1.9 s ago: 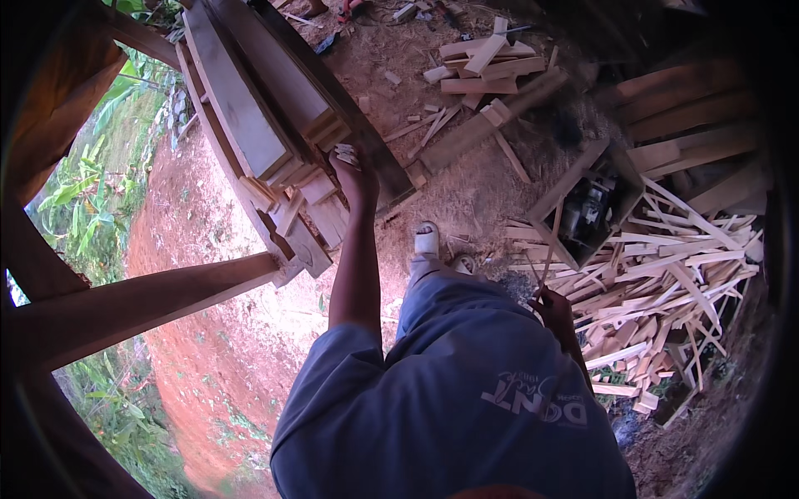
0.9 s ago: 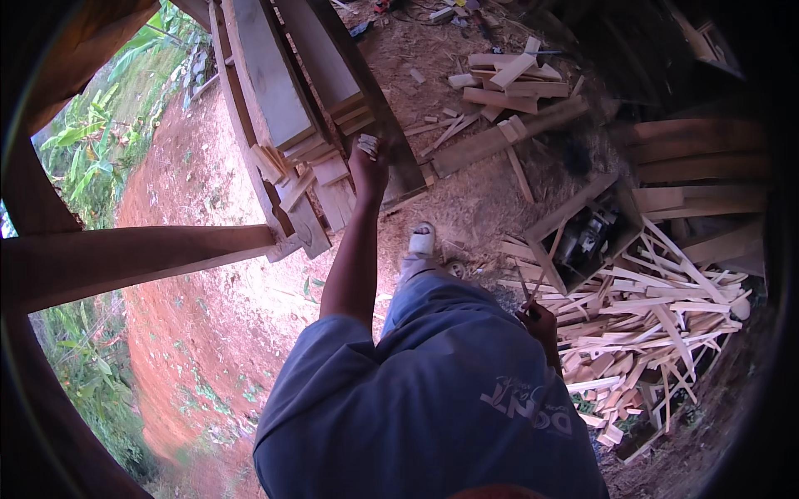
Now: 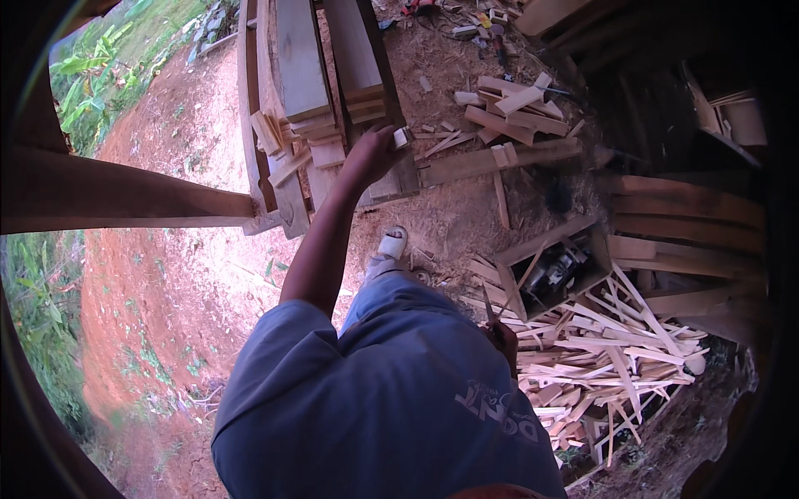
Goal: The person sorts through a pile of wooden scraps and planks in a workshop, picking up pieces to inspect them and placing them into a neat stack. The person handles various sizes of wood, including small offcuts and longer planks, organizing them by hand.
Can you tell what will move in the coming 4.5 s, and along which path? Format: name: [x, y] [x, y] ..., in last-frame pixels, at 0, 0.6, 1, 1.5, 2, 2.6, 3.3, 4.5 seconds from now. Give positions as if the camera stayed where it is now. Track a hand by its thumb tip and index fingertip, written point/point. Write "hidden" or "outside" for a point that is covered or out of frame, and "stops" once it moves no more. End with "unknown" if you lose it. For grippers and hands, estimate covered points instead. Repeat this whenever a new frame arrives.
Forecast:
hand saw: [489, 312] [490, 311] [513, 316] [535, 326] [518, 337] [516, 305] [556, 341] [555, 296]
long thin wooden strip: [526, 274] [513, 280] [477, 256] [501, 241] [446, 230] [391, 247] [399, 250] [399, 289]
small stack of wooden offcuts: [401, 137] [397, 157] [384, 165] stops
left hand: [407, 151]/[397, 140] [397, 171]/[383, 133] [459, 244]/[467, 219] [499, 280]/[502, 278] [445, 226]/[449, 220] [399, 256]/[408, 253] [406, 256]/[412, 254] [403, 288]/[394, 278]
right hand: [481, 330]/[488, 327] [479, 329]/[485, 327] [471, 316]/[478, 310] [483, 314]/[494, 304] [506, 339]/[504, 343] [529, 322]/[524, 321] [549, 343]/[558, 336] [522, 301]/[526, 290]

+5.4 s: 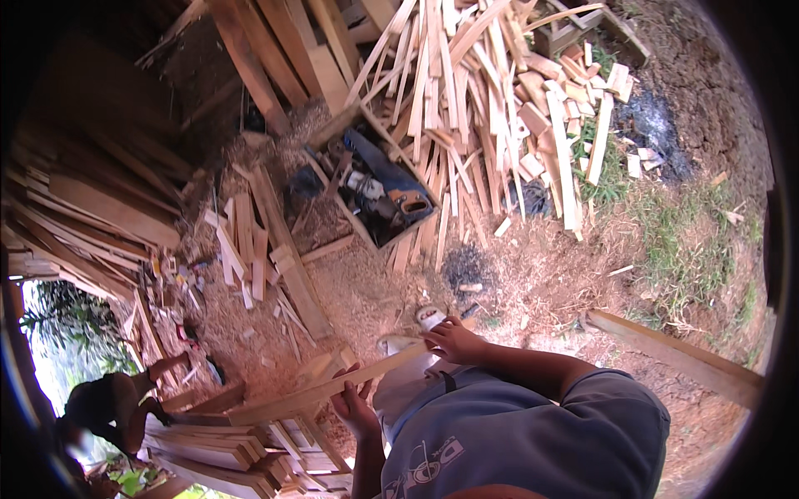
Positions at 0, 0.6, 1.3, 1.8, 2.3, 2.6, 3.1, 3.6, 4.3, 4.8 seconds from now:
long thin wooden strip: [335, 385] [505, 157] hidden hidden hidden hidden hidden hidden hidden hidden
pair of short wooden slats: hidden hidden [292, 485] [292, 485] [292, 485] [290, 481] outside [282, 471] [283, 465] [293, 450]
left hand: [346, 384]/[342, 371] [374, 399]/[360, 392] [369, 413]/[349, 409] [272, 401]/[285, 373] [298, 480]/[309, 489] [294, 467]/[301, 479] outside/[304, 495] [284, 461]/[288, 448] [288, 449]/[295, 438] [296, 438]/[301, 429]
right hand: [432, 355]/[422, 336] [531, 205]/[537, 204] [405, 316]/[400, 303] [372, 312]/[357, 295] [416, 277]/[424, 267] [416, 273]/[425, 265] [358, 335]/[354, 321] [320, 461]/[270, 456] [325, 461]/[281, 458] [309, 443]/[296, 429]

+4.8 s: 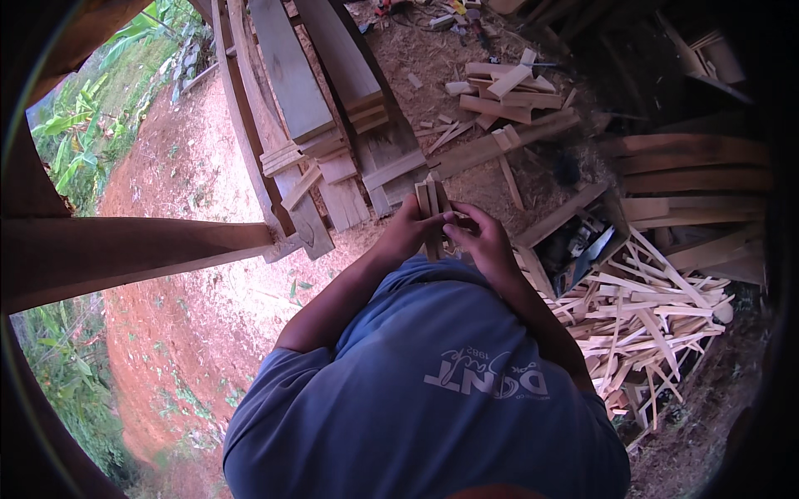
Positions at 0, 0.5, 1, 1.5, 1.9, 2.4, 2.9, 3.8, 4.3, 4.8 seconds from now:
pair of short wooden slats: [432, 206] [414, 203] [287, 193] [298, 184] [387, 218] [428, 215] [440, 231] stops
short wooden slat: [301, 187] [301, 187] [304, 178] [309, 183] [399, 216] [487, 189] [487, 204] [485, 210] stops
left hand: [446, 209]/[440, 205] [427, 203]/[430, 202] [304, 198]/[293, 192] [308, 193]/[296, 189] [398, 205]/[401, 214] [449, 215]/[440, 214] [457, 228]/[448, 227] [454, 235]/[446, 231] [450, 212]/[453, 212] [454, 206]/[458, 209]
right hand: [447, 230]/[450, 205] [435, 247]/[433, 210] [443, 248]/[438, 227] [447, 257]/[446, 236] [414, 235]/[415, 199] [489, 203]/[479, 176] [492, 219]/[477, 193] [489, 227]/[473, 199] stops

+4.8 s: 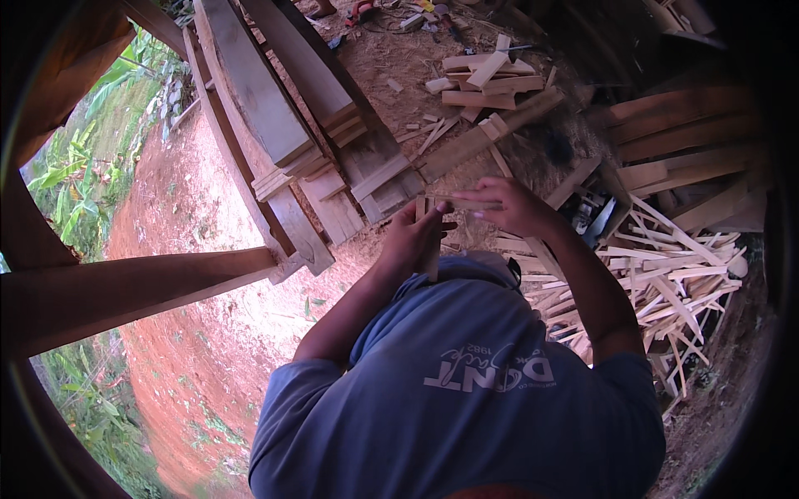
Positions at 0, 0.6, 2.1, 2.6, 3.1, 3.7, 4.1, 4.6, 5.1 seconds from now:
pair of short wooden slats: [429, 235] [433, 231] [483, 233] [470, 244] [497, 227] [496, 220] stops
short wooden slat: [468, 203] [476, 205] [436, 204] [422, 207] [435, 191] [448, 195] stops
left hand: [441, 204]/[447, 207] [446, 206]/[449, 208] [405, 211]/[402, 217] [399, 209]/[401, 202] [408, 212]/[406, 207] [424, 214]/[419, 198] [425, 210]/[420, 196] [424, 211]/[418, 194] [426, 216]/[417, 202]
right hand: [480, 217]/[458, 193] [450, 198]/[438, 180] [490, 204]/[481, 188] [468, 211]/[458, 206] [497, 196]/[488, 183] [478, 192]/[480, 178] stops

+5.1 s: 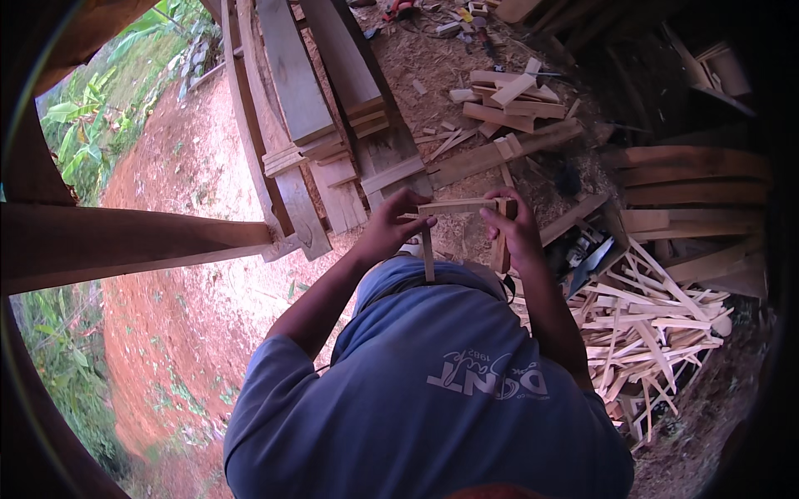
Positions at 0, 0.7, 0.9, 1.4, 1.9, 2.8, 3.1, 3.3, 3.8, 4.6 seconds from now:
pair of short wooden slats: [502, 236] [506, 237] [508, 237] [511, 237] [513, 254] [490, 230] [481, 236] [477, 242] [469, 241] [440, 235]
short wooden slat: [457, 206] [466, 206] [468, 207] [464, 207] [453, 201] [424, 154] [421, 157] [424, 165] [391, 183] [302, 195]
short wooden slat: [427, 248] [433, 248] [434, 248] [437, 250] [432, 253] [431, 216] [427, 221] [424, 229] [407, 240] [318, 233]
left hand: [432, 221]/[426, 206] [435, 212]/[434, 205] [435, 209]/[436, 205] [440, 219]/[439, 207] [430, 223]/[426, 210] [409, 180]/[400, 172] [403, 187]/[397, 181] [404, 194]/[397, 189] [379, 209]/[374, 206] [298, 211]/[290, 210]
right hand: [484, 212]/[490, 199] [489, 214]/[495, 201] [491, 215]/[496, 202] [492, 215]/[497, 202] [524, 225]/[516, 226] [511, 209]/[513, 201] [502, 215]/[505, 207] [494, 219]/[497, 212] [477, 214]/[476, 210] [435, 207]/[435, 205]

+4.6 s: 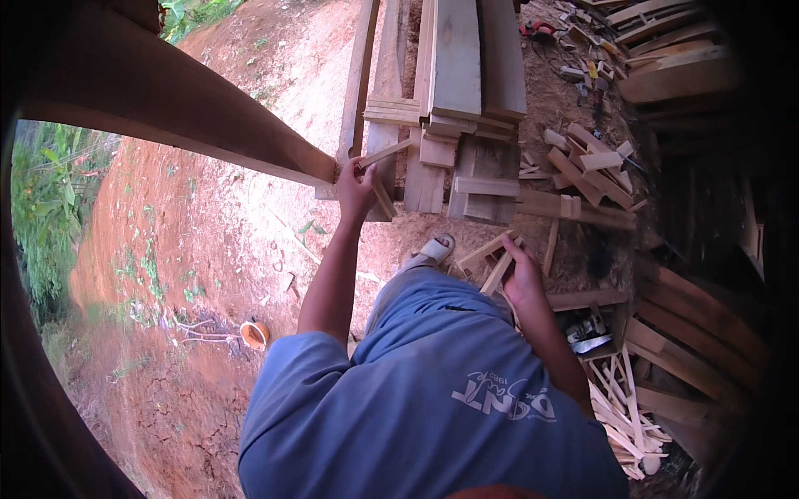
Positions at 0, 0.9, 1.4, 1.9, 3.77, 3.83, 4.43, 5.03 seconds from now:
pair of short wooden slats: [492, 259] [425, 216] [429, 210] [428, 204] [410, 195] stops
short wooden slat: [385, 152] [389, 151] [391, 151] [375, 152] [364, 157] stops
left hand: [373, 165]/[365, 160] [379, 170]/[362, 157] [372, 171]/[364, 154] [361, 173]/[351, 157] stops
right hand: [507, 237]/[505, 233] [438, 194]/[437, 197] [439, 190]/[445, 193] [435, 183]/[442, 184] [382, 154]/[374, 142] [384, 149]/[373, 144] [379, 152]/[371, 150] [374, 154]/[369, 154]

